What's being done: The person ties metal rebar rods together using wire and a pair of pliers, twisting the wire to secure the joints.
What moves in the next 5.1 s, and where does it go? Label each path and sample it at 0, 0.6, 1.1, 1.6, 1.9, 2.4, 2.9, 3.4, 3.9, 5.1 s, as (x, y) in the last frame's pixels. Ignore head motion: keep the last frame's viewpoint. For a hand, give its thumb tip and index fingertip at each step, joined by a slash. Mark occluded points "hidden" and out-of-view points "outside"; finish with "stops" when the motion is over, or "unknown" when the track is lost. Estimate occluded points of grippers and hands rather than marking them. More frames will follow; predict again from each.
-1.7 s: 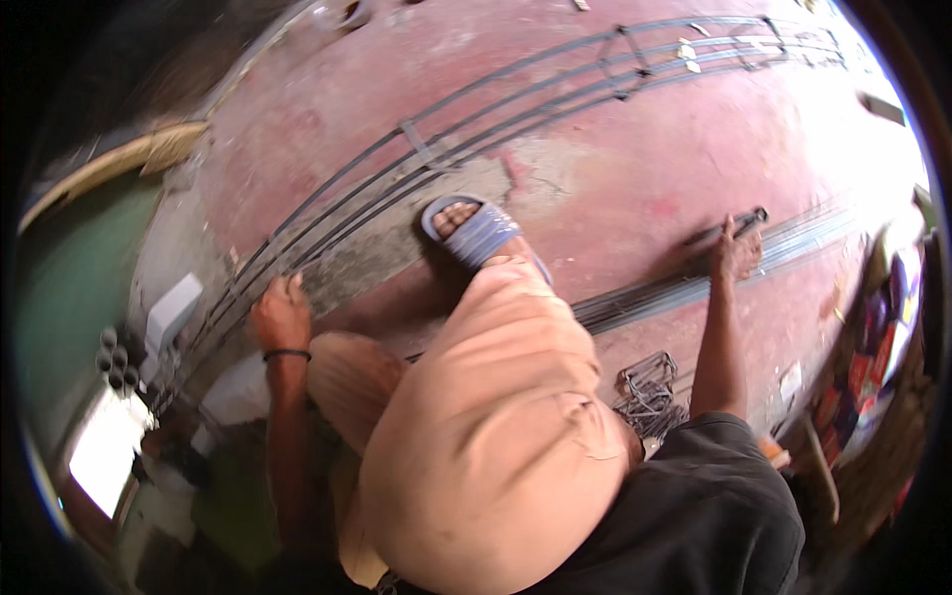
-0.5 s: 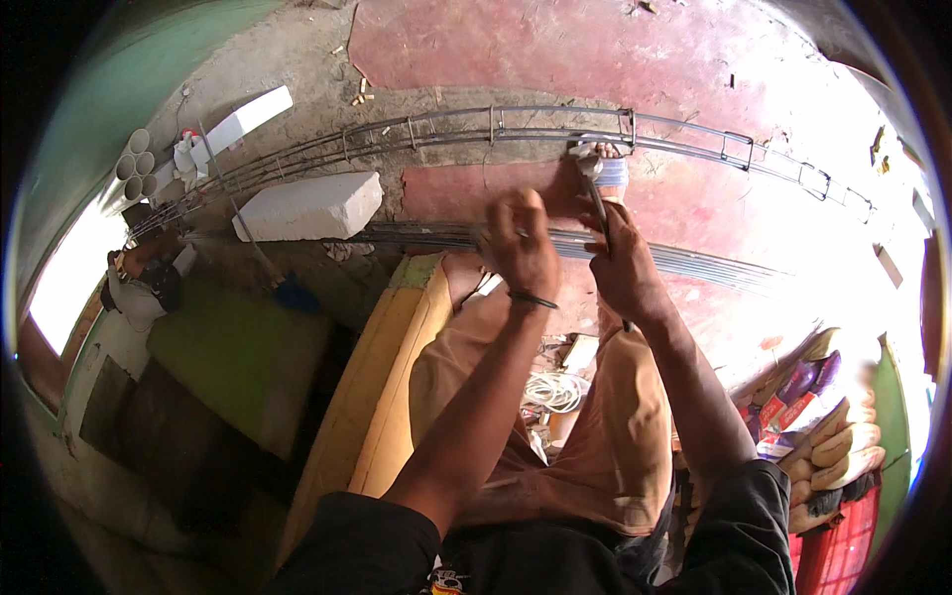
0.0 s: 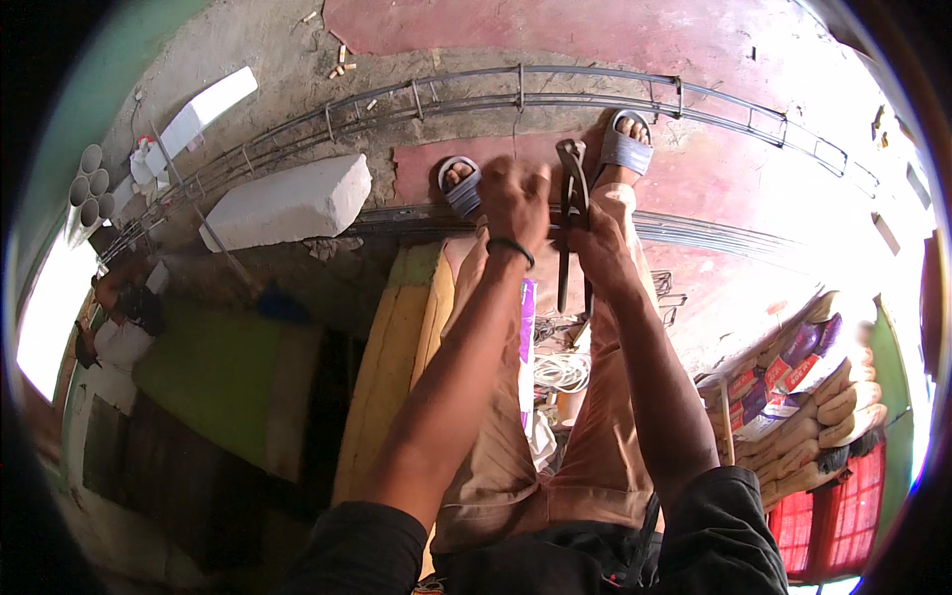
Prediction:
dark metal pincer pliers: (574, 205) (526, 172) (518, 171) (519, 172) (528, 170) (562, 148) (562, 144) (573, 108) (545, 175) (564, 166)
left hand: (542, 168)/(520, 163) (512, 147)/(513, 148) (526, 148)/(516, 154) (529, 147)/(520, 154) (546, 132)/(543, 144) (568, 110)/(566, 126) (539, 97)/(545, 110) (465, 86)/(489, 97) (517, 103)/(540, 131) (571, 115)/(594, 133)
right hand: (570, 230)/(562, 210) (513, 188)/(507, 182) (510, 175)/(508, 189) (505, 179)/(505, 182) (532, 189)/(555, 155) (595, 188)/(600, 165) (592, 186)/(593, 149) (635, 124)/(623, 110) (559, 205)/(541, 209) (555, 193)/(548, 203)

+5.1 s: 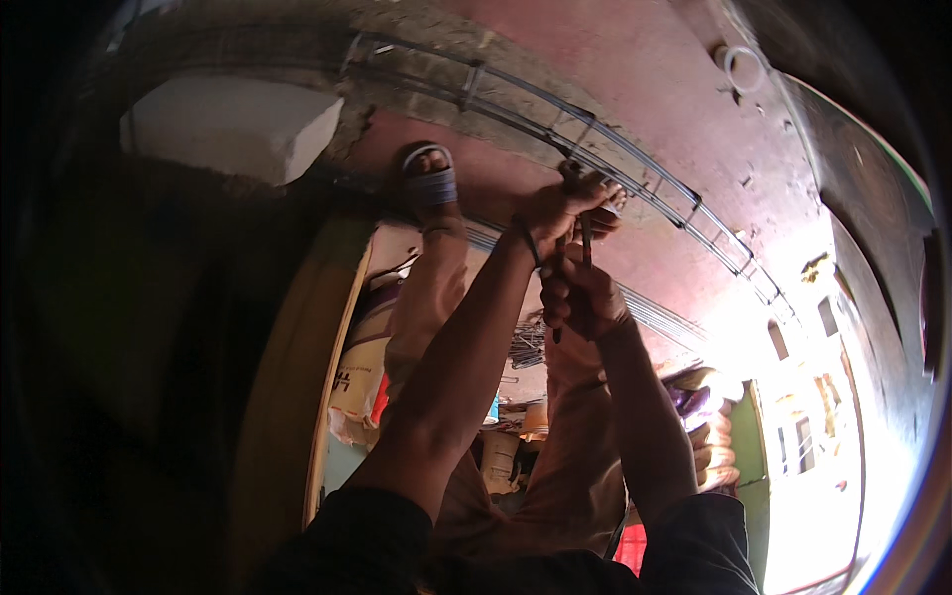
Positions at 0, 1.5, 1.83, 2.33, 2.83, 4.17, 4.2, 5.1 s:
dark metal pincer pliers: (574, 226) (552, 214) (544, 210) (539, 210) (546, 214) (532, 202) (537, 200) (552, 218)
left hand: (603, 183)/(607, 204) (578, 167)/(573, 180) (567, 162)/(558, 181) (562, 177)/(554, 183) (572, 178)/(560, 187) (556, 191)/(545, 191) (554, 188)/(543, 187) (576, 183)/(569, 189)
right hand: (561, 251)/(546, 255) (542, 254)/(546, 257) (523, 256)/(530, 252) (518, 261)/(524, 251) (523, 258)/(512, 264) (507, 266)/(508, 256) (502, 267)/(510, 255) (532, 276)/(530, 259)

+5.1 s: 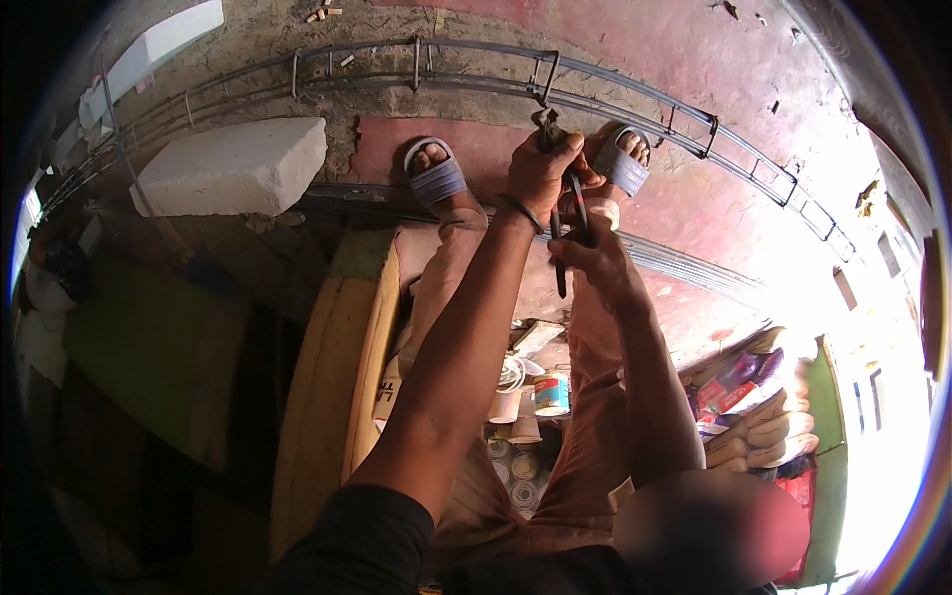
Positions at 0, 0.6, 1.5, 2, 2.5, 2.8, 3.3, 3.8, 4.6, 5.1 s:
dark metal pincer pliers: (562, 181) (550, 207) (524, 177) (523, 161) stops
thin piece of tie wire: hidden hidden (459, 215) (501, 218) (571, 97) (600, 50) (573, 74) (544, 58) stops
left hand: (580, 137)/(576, 146) (559, 172)/(559, 179) (464, 231)/(465, 234) (502, 224)/(507, 234) (558, 164)/(547, 150) (541, 107)/(525, 87) (560, 95)/(531, 64) (554, 72)/(547, 56) (549, 69)/(546, 54) (545, 41)/(519, 40)
right hand: (555, 252)/(554, 234) (553, 248)/(549, 256) (536, 224)/(525, 217) (530, 213)/(507, 200) (633, 105)/(618, 102) (620, 33)/(611, 34) (588, 64)/(581, 65) (563, 59)/(557, 64) (559, 49)/(564, 50) (559, 66)/(561, 64)

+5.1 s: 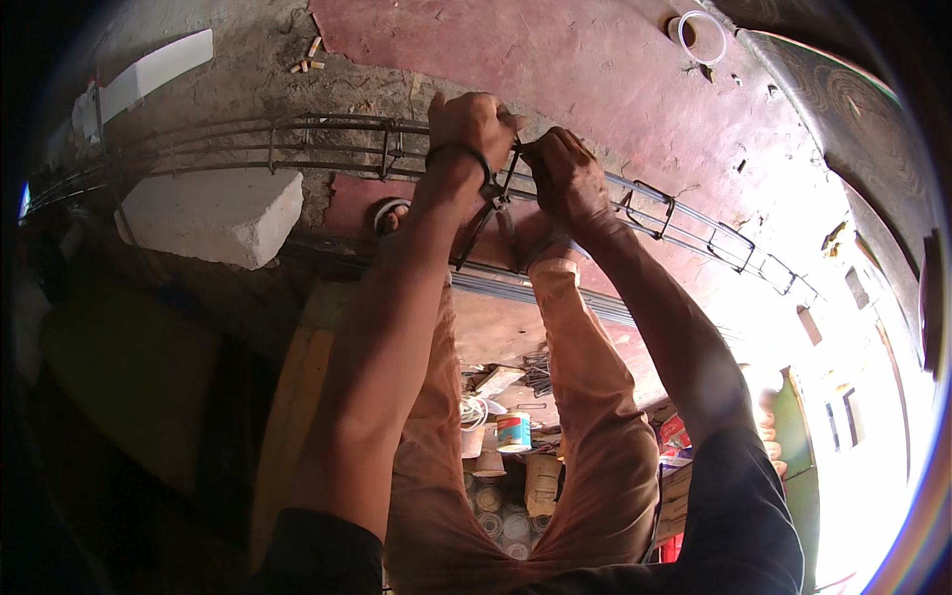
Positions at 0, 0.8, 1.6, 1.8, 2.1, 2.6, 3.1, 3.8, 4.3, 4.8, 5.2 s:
left hand: (522, 122)/(497, 118) (489, 138)/(503, 132) (508, 153)/(517, 131) (501, 142)/(494, 118) (478, 146)/(486, 139) (494, 166)/(492, 162) (503, 149)/(492, 157) (502, 153)/(491, 157) (499, 134)/(485, 134) (517, 161)/(512, 144) (520, 154)/(512, 146)
right hand: (531, 154)/(533, 152) (533, 153)/(536, 145) (532, 157)/(525, 149) (535, 150)/(531, 143) (532, 147)/(532, 140) (530, 144)/(534, 138) (534, 142)/(536, 137) (541, 138)/(531, 134) (537, 143)/(525, 132) (541, 150)/(523, 138) (537, 139)/(510, 131)

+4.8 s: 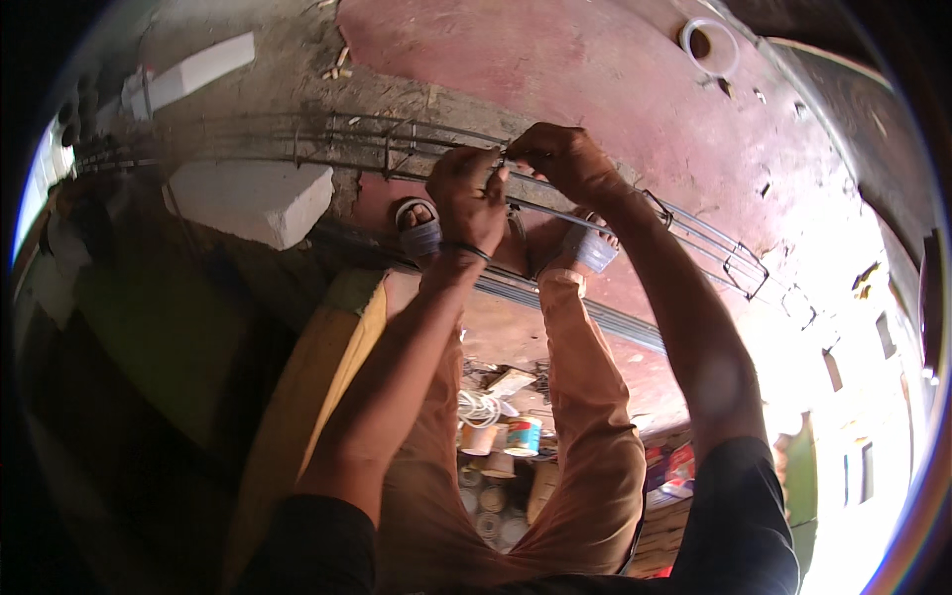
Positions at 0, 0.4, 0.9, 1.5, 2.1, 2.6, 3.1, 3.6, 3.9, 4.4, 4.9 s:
dark metal pincer pliers: (515, 234) (515, 234) (489, 226) (520, 220) (553, 303) (629, 155) (601, 86) (573, 70) (567, 73) (569, 72) (560, 59)
thin piece of tie wire: (503, 155) (503, 153) (508, 148) (542, 126) hidden hidden (529, 135) (526, 131) (524, 132) (529, 132) (531, 125)
left hand: (503, 171)/(497, 155) (505, 164)/(494, 157) (483, 232)/(457, 224) (518, 219)/(492, 210) (512, 316)/(516, 309) (608, 186)/(607, 157) (568, 95)/(575, 76) (544, 77)/(547, 57) (532, 82)/(538, 59) (578, 67)/(544, 60) (533, 64)/(540, 54)
right hand: (527, 160)/(510, 149) (521, 150)/(491, 143) (504, 142)/(514, 144) (548, 117)/(560, 124) (541, 351)/(549, 284) (639, 236)/(617, 215) (618, 85)/(558, 97) (598, 48)/(523, 68) (599, 53)/(513, 73) (584, 48)/(507, 73) (534, 32)/(522, 30)

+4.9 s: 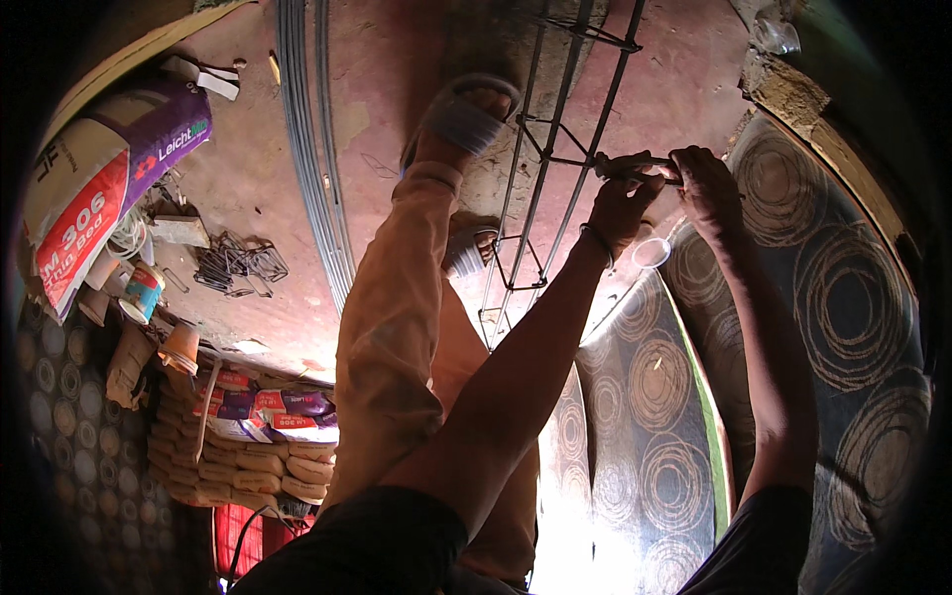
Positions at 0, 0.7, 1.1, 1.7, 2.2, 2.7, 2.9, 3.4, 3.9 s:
dark metal pincer pliers: (637, 168) (628, 180) (634, 179) (642, 192) (633, 175) (633, 167) (621, 193) (648, 188) (640, 187)
thin piece of tie wire: (591, 162) (588, 163) (580, 161) (584, 165) (578, 166) (584, 165) (571, 167) (587, 168) (584, 168)
left hand: (664, 185)/(648, 162) (646, 172)/(641, 157) (645, 158)/(647, 161) (630, 156)/(644, 169) (637, 144)/(643, 152) (639, 156)/(634, 141) (636, 165)/(633, 161) (628, 145)/(644, 160) (640, 158)/(640, 153)
right hand: (674, 169)/(678, 163) (657, 220)/(663, 215) (674, 210)/(675, 165) (664, 239)/(680, 246) (676, 178)/(674, 150) (668, 173)/(665, 162) (645, 237)/(642, 237) (698, 214)/(701, 171) (676, 204)/(672, 199)

